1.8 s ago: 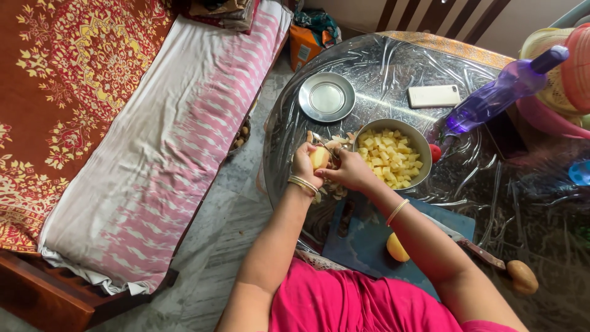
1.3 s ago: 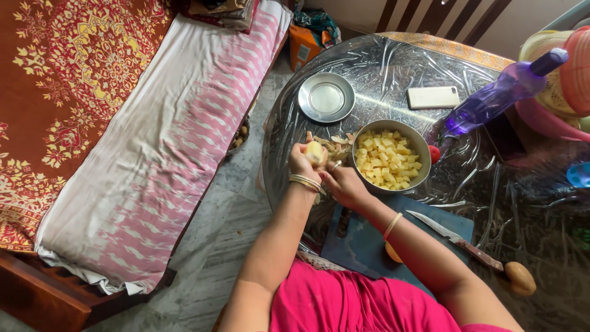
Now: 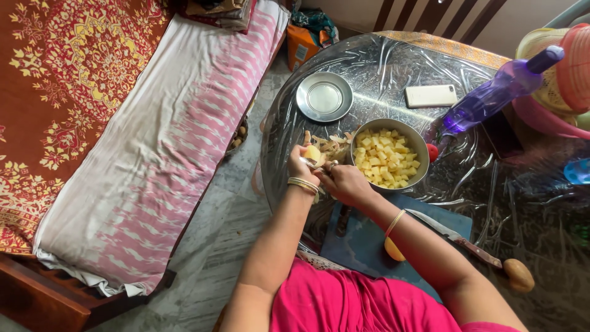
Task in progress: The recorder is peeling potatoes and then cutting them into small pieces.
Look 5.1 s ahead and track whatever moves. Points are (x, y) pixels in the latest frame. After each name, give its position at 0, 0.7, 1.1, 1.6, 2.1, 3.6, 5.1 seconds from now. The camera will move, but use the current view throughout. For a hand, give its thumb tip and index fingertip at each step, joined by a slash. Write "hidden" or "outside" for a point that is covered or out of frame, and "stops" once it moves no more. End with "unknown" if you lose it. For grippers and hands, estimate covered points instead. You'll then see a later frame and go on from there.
red-handled peeler: (315, 166) (317, 160) (330, 152) (327, 154) (330, 159) (330, 175) (315, 165)
left hand: (303, 148)/(308, 145) (301, 149)/(309, 145) (313, 146)/(319, 146) (306, 145)/(318, 148) (308, 150)/(319, 152) (303, 151)/(312, 153) (300, 154)/(301, 155)
right hand: (316, 176)/(326, 172) (313, 172)/(322, 166) (320, 169)/(336, 165) (318, 170)/(338, 161) (320, 168)/(338, 168) (315, 171)/(321, 174) (311, 170)/(329, 177)

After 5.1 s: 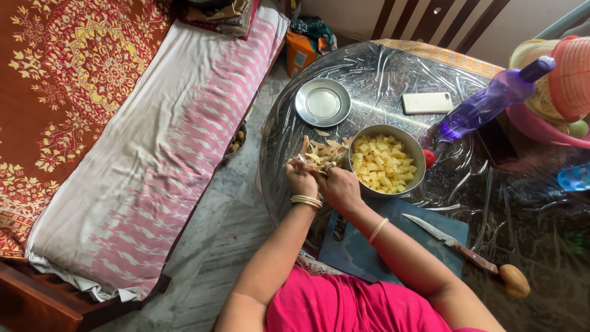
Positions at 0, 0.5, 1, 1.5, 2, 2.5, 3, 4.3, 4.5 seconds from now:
small peeled potato: (311, 161) (310, 166) (302, 173) (352, 227) (375, 228) (368, 232) (360, 237) stops
red-handled peeler: (315, 170) (323, 179) (338, 187) (387, 226) (472, 212) (490, 229) stops
wooden-handled knife: (451, 242) (451, 242) (451, 242) (451, 242) (451, 242) (470, 247) (446, 269) (420, 256) (418, 254)
large peeled potato: (391, 249) (391, 249) (391, 249) (391, 249) (391, 249) (391, 249) (392, 241) stops
left hand: (300, 158)/(301, 159) (296, 159)/(302, 158) (295, 164)/(301, 161) (358, 227)/(353, 214) (376, 231)/(370, 213) (368, 229)/(374, 226) (397, 251)/(395, 239) (397, 250)/(392, 232) (395, 250)/(391, 231)
right hand: (311, 174)/(328, 181) (314, 177)/(321, 177) (333, 196)/(338, 179) (388, 242)/(390, 227) (464, 239)/(481, 216) (467, 267)/(468, 252) (443, 281)/(441, 270) (420, 270)/(425, 264) (416, 262)/(415, 255)

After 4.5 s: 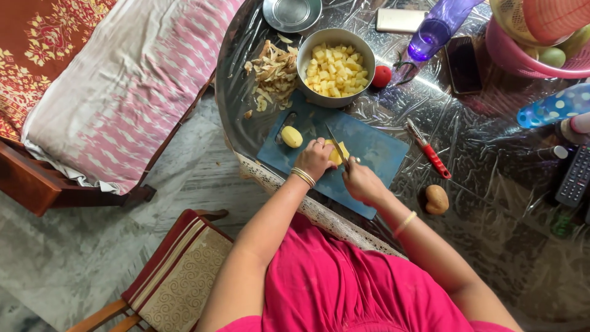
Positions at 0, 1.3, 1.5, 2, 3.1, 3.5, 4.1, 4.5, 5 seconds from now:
wooden-handled knife: (339, 152) (353, 170) (341, 161) (332, 151) (339, 162) (336, 158) (349, 189) (360, 190) (343, 181)
left hand: (335, 166)/(332, 146) (333, 168)/(330, 147) (334, 167)/(330, 147) (333, 165)/(329, 149) (336, 165)/(329, 150) (335, 165)/(328, 150) (332, 167)/(328, 150) (327, 164)/(327, 158) (329, 166)/(327, 167)
right hand: (345, 171)/(348, 167) (358, 196)/(366, 192) (348, 185)/(355, 179) (337, 163)/(341, 160) (347, 187)/(355, 181) (345, 181)/(351, 174) (356, 209)/(362, 204) (373, 212)/(382, 211) (351, 193)/(358, 192)

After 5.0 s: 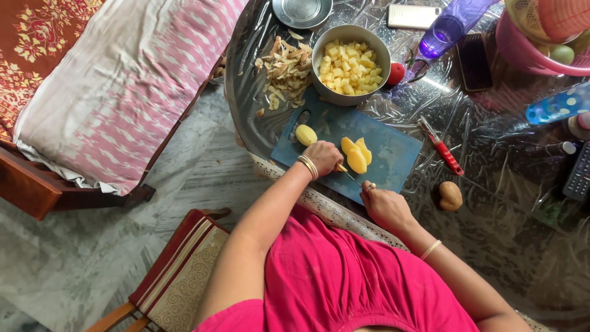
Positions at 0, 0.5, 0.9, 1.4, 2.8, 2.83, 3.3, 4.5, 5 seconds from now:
wooden-handled knife: (356, 181) (346, 172) (360, 194) (372, 191) (373, 198) (373, 198) (380, 194) (355, 170) (334, 149)
potato end slice: (340, 168) (340, 168) (340, 164) (331, 136) (326, 132) (326, 132) (326, 132) (329, 143) (328, 144)
left hand: (337, 165)/(336, 166) (336, 169)/(336, 165) (336, 167)/(338, 161) (330, 146)/(331, 132) (329, 164)/(332, 161) (330, 164)/(333, 161) (337, 156)/(334, 153) (325, 152)/(328, 145) (328, 152)/(325, 148)
right hand: (362, 193)/(369, 190) (349, 179)/(353, 181) (371, 215)/(376, 213) (378, 214)/(384, 219) (381, 225)/(389, 223) (381, 224)/(389, 222) (384, 220)/(392, 219) (360, 192)/(368, 191) (351, 161)/(353, 163)

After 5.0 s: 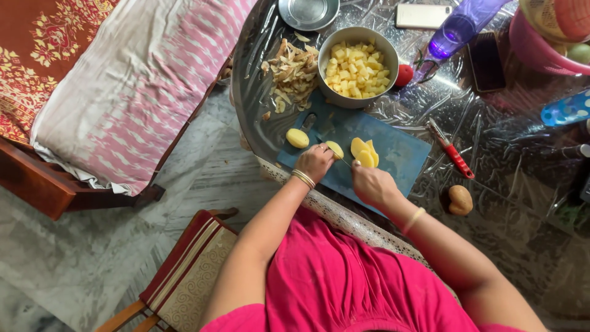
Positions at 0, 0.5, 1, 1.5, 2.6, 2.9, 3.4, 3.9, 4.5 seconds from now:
wooden-handled knife: (339, 157) (374, 198) (359, 177) (350, 177) (345, 179) (344, 177) (367, 203) (374, 199) (375, 202)
potato end slice: (334, 150) (341, 161) (333, 159) (333, 160) (335, 160) (336, 161) (337, 161) hidden hidden
left hand: (333, 158)/(330, 155) (337, 159)/(339, 154) (334, 169)/(332, 155) (332, 168)/(331, 159) (332, 169)/(329, 164) (333, 169)/(331, 164) (333, 169)/(340, 146) (340, 154)/(346, 154) (359, 69)/(354, 35)
right hand: (356, 168)/(359, 171) (386, 219)/(394, 215) (365, 200)/(372, 197) (357, 194)/(364, 192) (353, 198)/(360, 196) (353, 196)/(360, 194) (377, 229)/(385, 225) (382, 226)/(391, 226) (381, 226)/(390, 225)

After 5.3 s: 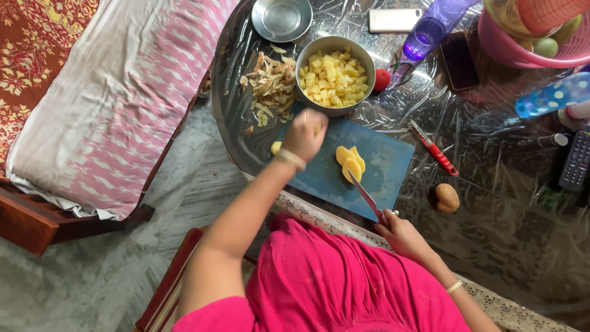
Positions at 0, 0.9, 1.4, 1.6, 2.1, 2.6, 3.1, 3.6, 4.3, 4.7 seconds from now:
wooden-handled knife: (369, 200) (344, 185) (334, 180) (327, 169) (360, 215) (348, 179) (329, 169) (340, 189) (326, 172) (340, 188)
left hand: (323, 128)/(322, 124) (328, 181)/(323, 171) (328, 180)/(323, 171) (329, 180)/(323, 173) (324, 178)/(328, 165) (322, 177)/(318, 158) (320, 175)/(319, 163) (321, 176)/(319, 165) (321, 176)/(317, 166) (319, 176)/(315, 169)
right hand: (377, 226)/(386, 224) (351, 204)/(356, 200) (343, 200)/(349, 197) (340, 189)/(345, 185) (373, 242)/(378, 238) (355, 202)/(360, 198) (340, 193)/(343, 183) (355, 212)/(356, 204) (338, 195)/(340, 187) (352, 214)/(356, 206)

